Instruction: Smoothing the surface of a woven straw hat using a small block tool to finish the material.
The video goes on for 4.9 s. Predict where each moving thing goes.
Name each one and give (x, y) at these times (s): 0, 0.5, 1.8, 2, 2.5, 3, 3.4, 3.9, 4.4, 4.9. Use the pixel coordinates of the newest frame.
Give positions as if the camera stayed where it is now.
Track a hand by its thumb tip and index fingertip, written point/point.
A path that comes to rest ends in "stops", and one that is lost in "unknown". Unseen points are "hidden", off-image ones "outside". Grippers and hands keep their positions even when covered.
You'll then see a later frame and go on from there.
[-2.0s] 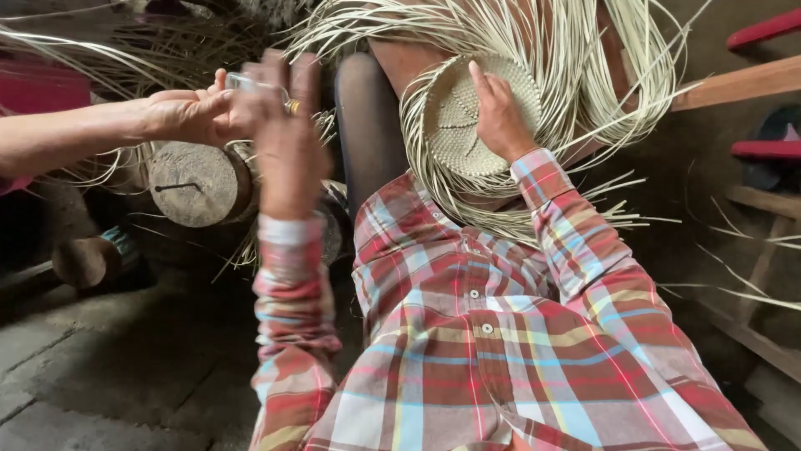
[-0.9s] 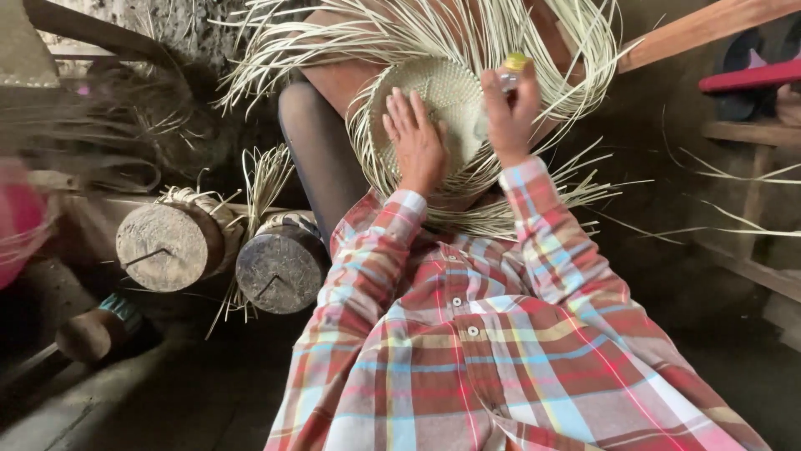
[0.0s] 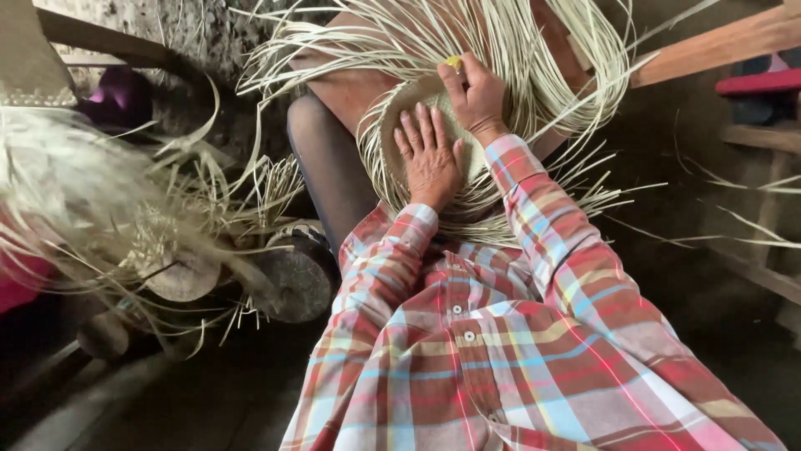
small clear bottle with yellow cap: (456, 71) (444, 81) (465, 133) (466, 101) (481, 130) (481, 143) (460, 59) (455, 47) (451, 75) (474, 95)
left hand: (463, 140)/(434, 108) (614, 345)/(568, 376) (459, 141)/(429, 116) (457, 139)/(431, 116) (457, 151)/(448, 115) (458, 148)/(433, 116) (458, 141)/(439, 114) stops
right hand: (443, 69)/(452, 75) (427, 80)/(449, 85) (448, 129)/(464, 132) (447, 96)/(460, 101) (466, 121)/(470, 129) (463, 139)/(473, 145) (444, 49)/(452, 65) (441, 38)/(444, 51) (440, 69)/(444, 80) (465, 89)/(464, 100)

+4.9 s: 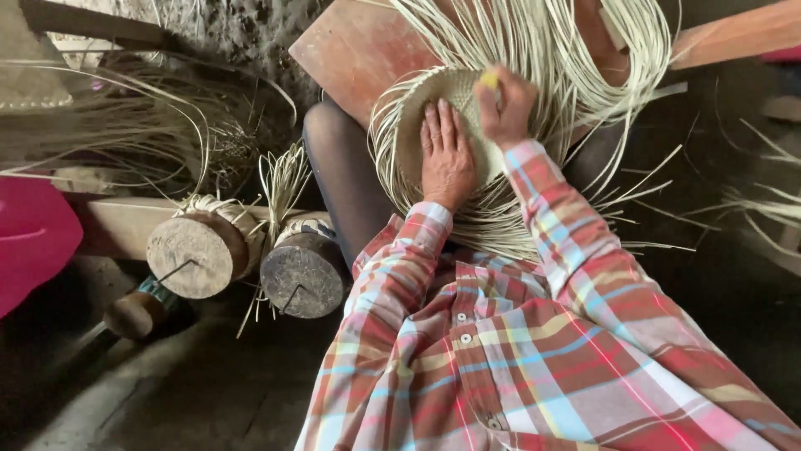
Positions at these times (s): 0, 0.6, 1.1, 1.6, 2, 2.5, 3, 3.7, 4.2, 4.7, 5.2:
small clear bottle with yellow cap: (491, 88) (487, 54) (492, 85) (502, 120) (488, 47) (498, 133) (497, 124) (490, 97) (488, 117) (504, 115) (493, 117)
left hand: (472, 140)/(454, 110) (475, 137)/(459, 107) (475, 141)/(464, 109) (476, 147)/(470, 109) (475, 150)/(471, 116) (472, 136)/(449, 102) stops
right hand: (480, 82)/(480, 93) (480, 50)/(480, 67) (488, 77)/(488, 93) (494, 118)/(500, 125) (469, 42)/(481, 58) (473, 124)/(489, 132) (478, 122)/(494, 132) (467, 94)/(483, 100) (471, 119)/(482, 124) (491, 113)/(494, 116) (478, 115)/(487, 119)

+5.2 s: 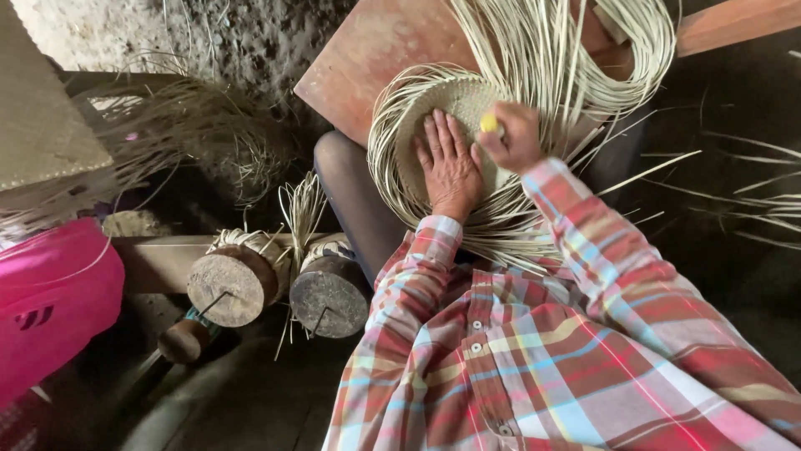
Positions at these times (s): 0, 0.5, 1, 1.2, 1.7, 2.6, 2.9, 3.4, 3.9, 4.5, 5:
small clear bottle with yellow cap: (492, 128) (466, 60) (499, 143) (460, 51) (467, 71) (501, 126) (455, 47) (462, 48) (485, 65) (471, 48) (504, 110)
right hand: (476, 128)/(487, 130) (445, 59)/(454, 66) (476, 137)/(492, 147) (437, 47)/(447, 56) (452, 68)/(457, 79) (492, 123)/(497, 134) (442, 43)/(449, 55) (449, 44)/(453, 56) (476, 60)/(480, 76) (461, 42)/(463, 59) (481, 104)/(497, 116)

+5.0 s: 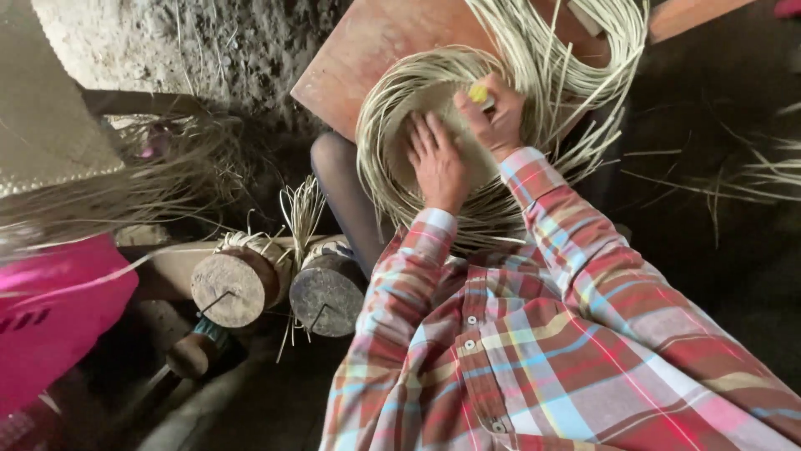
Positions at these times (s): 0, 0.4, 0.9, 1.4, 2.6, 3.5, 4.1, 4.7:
small clear bottle with yellow cap: (482, 99) (467, 81) (477, 107) (477, 122) (467, 73) (471, 106) (487, 115) (489, 65)
left hand: (457, 139)/(429, 114) (466, 139)/(438, 113) (468, 146)/(448, 113) (463, 144)/(440, 116) (463, 149)/(447, 115) (465, 141)/(446, 110) (464, 141)/(448, 109) (453, 160)/(461, 122)
right hand: (459, 94)/(477, 106) (451, 76)/(460, 88) (466, 109)/(471, 109) (460, 130)/(467, 122) (462, 64)/(460, 83) (467, 104)/(471, 113) (483, 113)/(481, 121) (493, 47)/(488, 70)

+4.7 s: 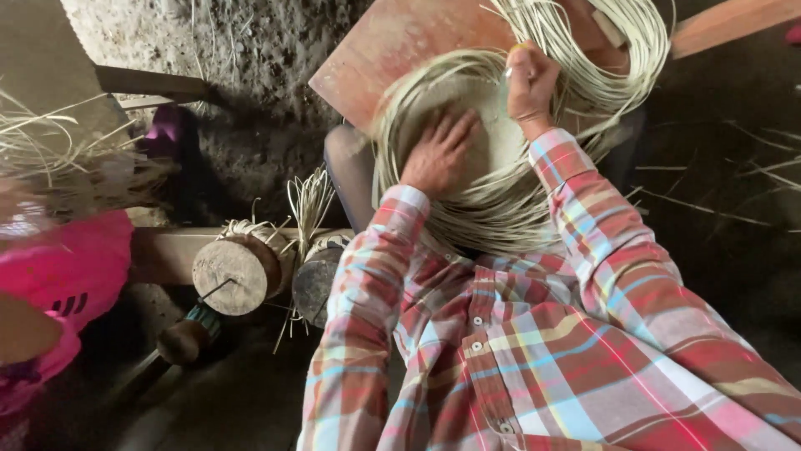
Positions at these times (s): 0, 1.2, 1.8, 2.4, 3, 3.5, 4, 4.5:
small clear bottle with yellow cap: (512, 69) (466, 30) (460, 34) (451, 41) (482, 109) (486, 124) (486, 113) (479, 57)
left hand: (467, 161)/(478, 124) (478, 136)/(455, 106) (478, 135)/(456, 105) (478, 147)/(457, 112) (465, 134)/(432, 111) (466, 143)/(440, 114) (468, 142)/(442, 112) (457, 162)/(464, 127)
right hand: (519, 51)/(511, 74) (457, 28)/(465, 45) (448, 27)/(454, 47) (440, 38)/(447, 48) (469, 103)/(475, 119) (472, 120)/(479, 132) (478, 109)/(482, 119) (462, 49)/(467, 66)

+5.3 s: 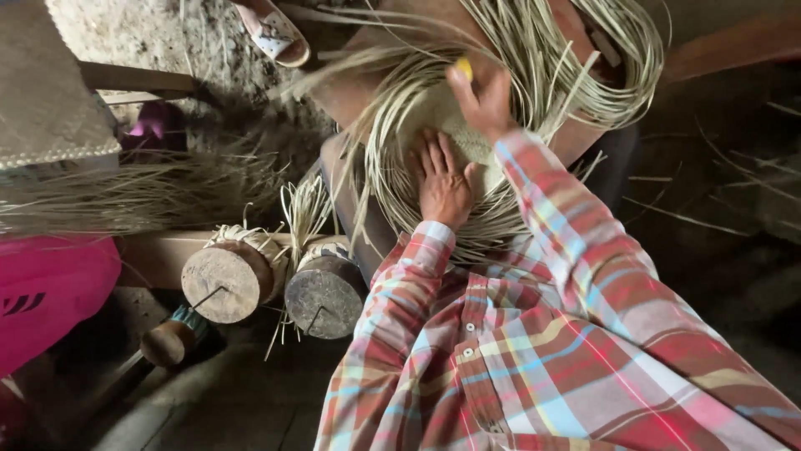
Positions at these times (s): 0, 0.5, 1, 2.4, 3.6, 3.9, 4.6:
unfinished woven straw hat: (451, 150) (452, 153) (455, 151) (457, 158) (462, 149) stops
small clear bottle with yellow cap: (466, 73) (450, 59) (459, 47) (455, 83) (435, 106) (480, 155) (430, 100)
left hand: (474, 163)/(441, 134) (479, 171)/(446, 139) (472, 167)/(447, 137) (469, 177)/(456, 149) (462, 180)/(455, 155) (457, 183)/(454, 151) (461, 181)/(460, 156)
right hand: (452, 67)/(454, 86) (439, 55)/(444, 68) (447, 40)/(450, 47) (451, 82)/(453, 98) (430, 103)/(433, 111) (477, 155)/(476, 158) (416, 100)/(428, 95)

